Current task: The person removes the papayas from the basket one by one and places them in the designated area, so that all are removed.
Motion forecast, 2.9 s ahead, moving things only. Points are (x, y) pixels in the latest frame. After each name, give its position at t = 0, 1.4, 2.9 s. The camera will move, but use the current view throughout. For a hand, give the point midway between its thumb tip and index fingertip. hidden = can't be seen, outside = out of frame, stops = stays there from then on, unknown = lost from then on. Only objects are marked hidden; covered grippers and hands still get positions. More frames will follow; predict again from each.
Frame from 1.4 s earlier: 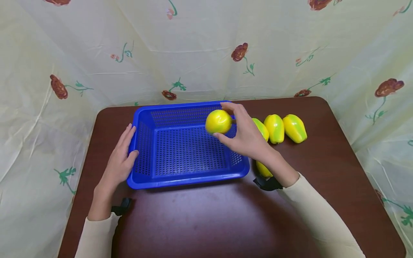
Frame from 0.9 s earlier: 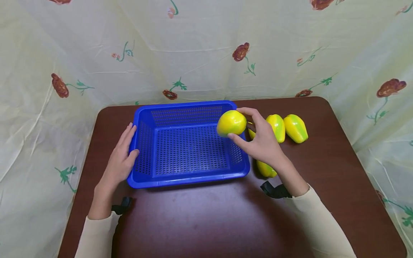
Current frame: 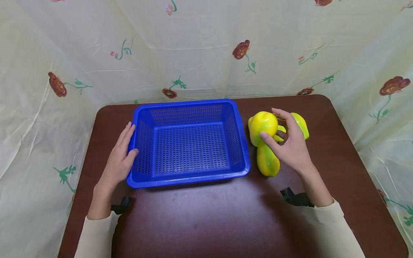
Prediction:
yellow-green papaya: (264, 125) (287, 153) (285, 155)
right hand: (266, 123) (291, 145) (290, 147)

